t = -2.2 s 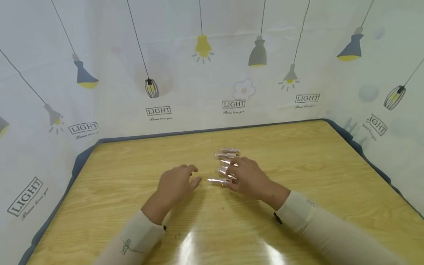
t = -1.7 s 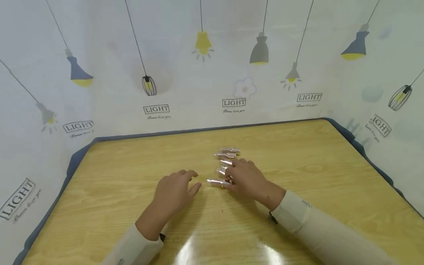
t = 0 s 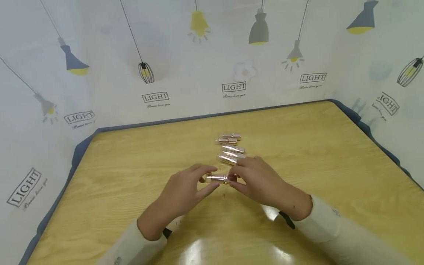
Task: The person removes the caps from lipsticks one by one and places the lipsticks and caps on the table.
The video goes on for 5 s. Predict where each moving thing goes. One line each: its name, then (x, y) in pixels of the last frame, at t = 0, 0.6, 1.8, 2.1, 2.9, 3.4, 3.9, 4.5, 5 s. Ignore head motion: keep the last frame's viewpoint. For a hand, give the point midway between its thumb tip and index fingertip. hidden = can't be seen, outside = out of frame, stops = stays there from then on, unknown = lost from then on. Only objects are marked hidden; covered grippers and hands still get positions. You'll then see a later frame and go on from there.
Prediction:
rose-gold lipstick tube: (223, 178) (224, 185) (225, 185) (225, 184) (230, 179) (235, 174) (239, 171) stops
clear lipstick cap: (214, 177) (214, 186) (214, 186) (214, 185) (207, 179) (208, 175) (211, 173) (215, 169) (214, 174)
left hand: (219, 175) (218, 185) (218, 184) (218, 184) (209, 178) (209, 177) (212, 173) (216, 170) (215, 175)
right hand: (230, 182) (231, 186) (230, 185) (230, 185) (236, 181) (239, 178) (242, 175) stops

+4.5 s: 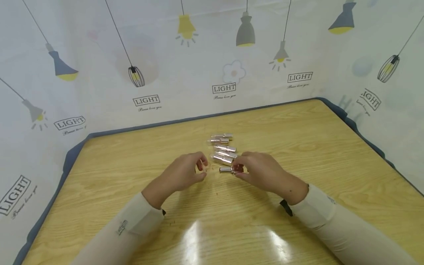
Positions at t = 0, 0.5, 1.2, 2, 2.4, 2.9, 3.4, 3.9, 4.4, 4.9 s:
rose-gold lipstick tube: (231, 169) (230, 172) (229, 171) (220, 169) (217, 169) stops
left hand: (208, 169) (207, 175) (202, 170) (199, 170) (198, 173) (198, 172) (201, 176) stops
right hand: (234, 173) (234, 175) (231, 174) (222, 173) (219, 173) (219, 173) (220, 173) (229, 146) stops

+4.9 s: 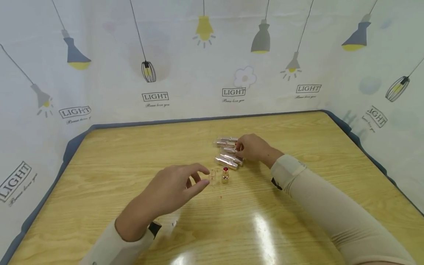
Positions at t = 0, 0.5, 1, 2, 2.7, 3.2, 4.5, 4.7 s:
rose-gold lipstick tube: (233, 150) (237, 145) (231, 163) (226, 191) (228, 193) stops
clear lipstick cap: (226, 149) (230, 143) (224, 161) (219, 189) stops
left hand: (210, 177) (209, 175) (209, 168) (225, 188) (227, 192) (226, 192) (223, 193) (220, 191)
right hand: (235, 153) (239, 149) (234, 167) (231, 190) (231, 194) stops

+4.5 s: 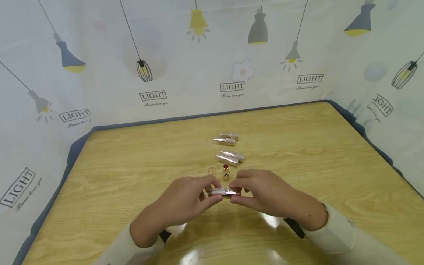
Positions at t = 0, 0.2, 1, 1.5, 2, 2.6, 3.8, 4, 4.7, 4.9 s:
rose-gold lipstick tube: (227, 192) (229, 190) (235, 178) (234, 179) (235, 175) (235, 175) (238, 174) (241, 177) (231, 180) (230, 179)
clear lipstick cap: (216, 192) (216, 190) (203, 179) (206, 172) (208, 177) (212, 182) (214, 186) stops
left hand: (221, 191) (218, 189) (210, 179) (210, 171) (211, 176) (215, 182) (210, 183) (206, 176) (205, 169) (205, 170)
right hand: (230, 193) (233, 192) (238, 182) (237, 183) (238, 180) (237, 180) (236, 178) (236, 179) (229, 181) (228, 180)

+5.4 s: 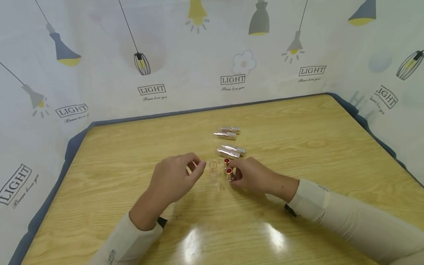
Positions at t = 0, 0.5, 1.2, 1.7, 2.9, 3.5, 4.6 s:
rose-gold lipstick tube: (229, 153) (229, 153) (229, 153) (229, 153) (227, 152) (232, 144) (228, 179)
clear lipstick cap: (223, 151) (223, 151) (223, 151) (223, 151) (220, 151) (224, 142) (218, 180)
left hand: (204, 164) (205, 165) (206, 166) (205, 169) (211, 175) (213, 171) (224, 178)
right hand: (228, 176) (231, 178) (233, 179) (239, 159) (234, 154) (233, 149) (229, 179)

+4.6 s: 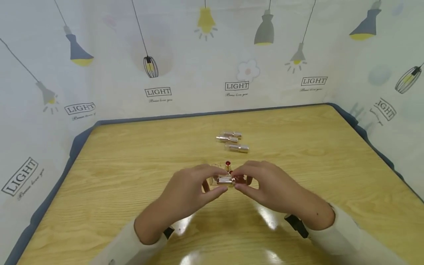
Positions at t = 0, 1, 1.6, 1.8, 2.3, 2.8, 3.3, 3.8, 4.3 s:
rose-gold lipstick tube: (231, 180) (234, 183) (244, 173) stops
clear lipstick cap: (221, 180) (224, 184) (214, 173) (212, 173) (210, 177) (214, 186) stops
left hand: (227, 179) (229, 183) (217, 171) (217, 172) (214, 174) (219, 185) (218, 187) stops
right hand: (232, 181) (234, 185) (243, 176) stops

